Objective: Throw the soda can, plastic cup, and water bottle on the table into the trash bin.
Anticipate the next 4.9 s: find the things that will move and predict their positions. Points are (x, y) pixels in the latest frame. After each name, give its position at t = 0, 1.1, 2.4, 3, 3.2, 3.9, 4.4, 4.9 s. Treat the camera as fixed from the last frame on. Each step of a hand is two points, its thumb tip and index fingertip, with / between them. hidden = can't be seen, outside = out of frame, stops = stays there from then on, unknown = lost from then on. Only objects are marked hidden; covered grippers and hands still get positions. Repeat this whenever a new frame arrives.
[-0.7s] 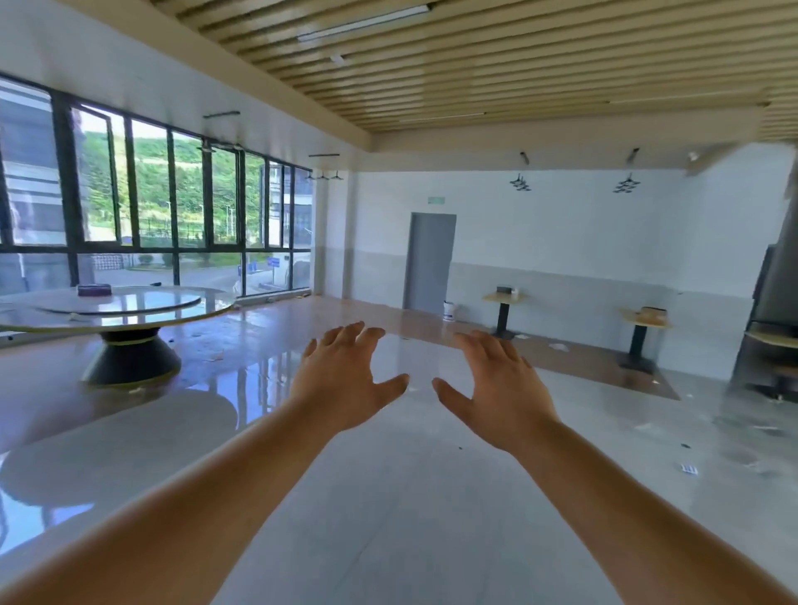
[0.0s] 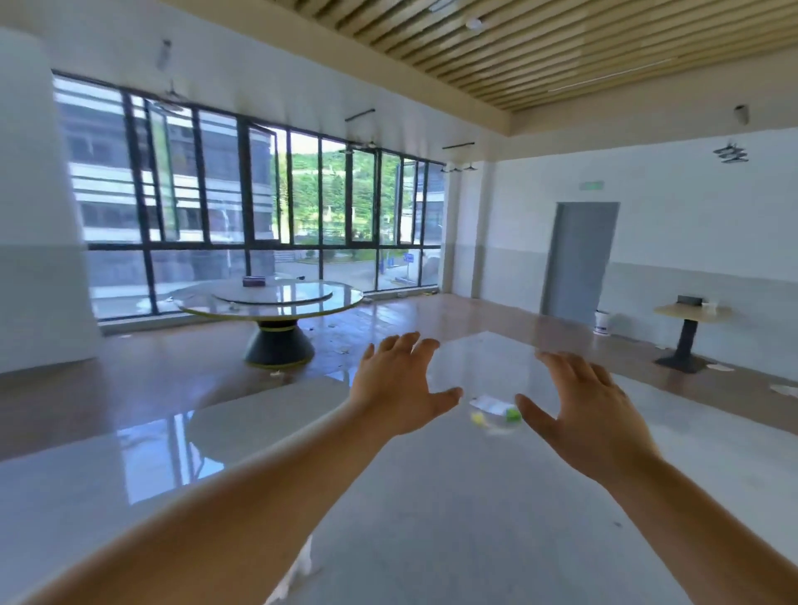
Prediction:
left hand: (460, 388)/(434, 339) (75, 347)/(28, 330) outside outside outside outside outside outside
right hand: (520, 393)/(541, 353) (97, 342)/(95, 315) outside outside outside outside outside outside

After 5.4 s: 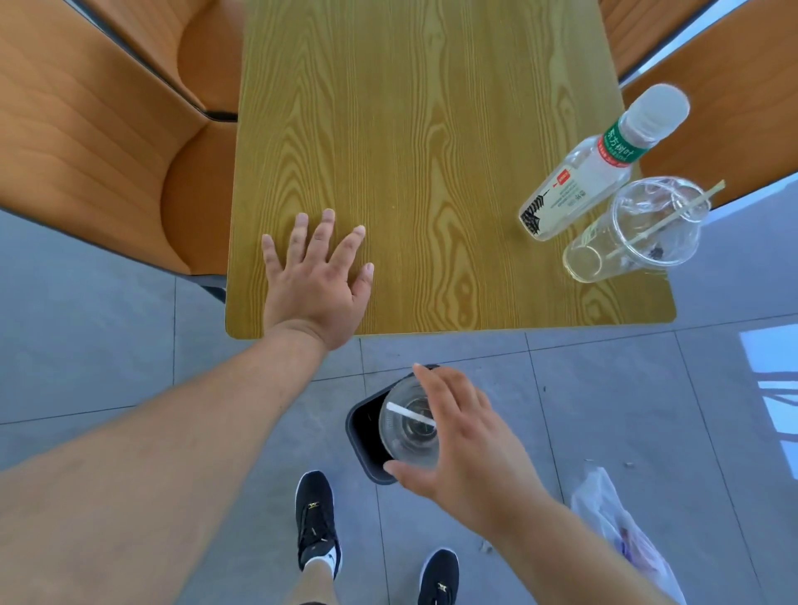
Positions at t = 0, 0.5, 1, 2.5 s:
short clear plastic cup with white straw: (413, 422) (426, 405) (426, 405) hidden
clear bottle with white cap and green label: (592, 172) (592, 172) (546, 179) hidden
right hand: (384, 467)/(417, 360) (534, 226)/(583, 173) (540, 153)/(563, 102) (587, 269)/(647, 268)

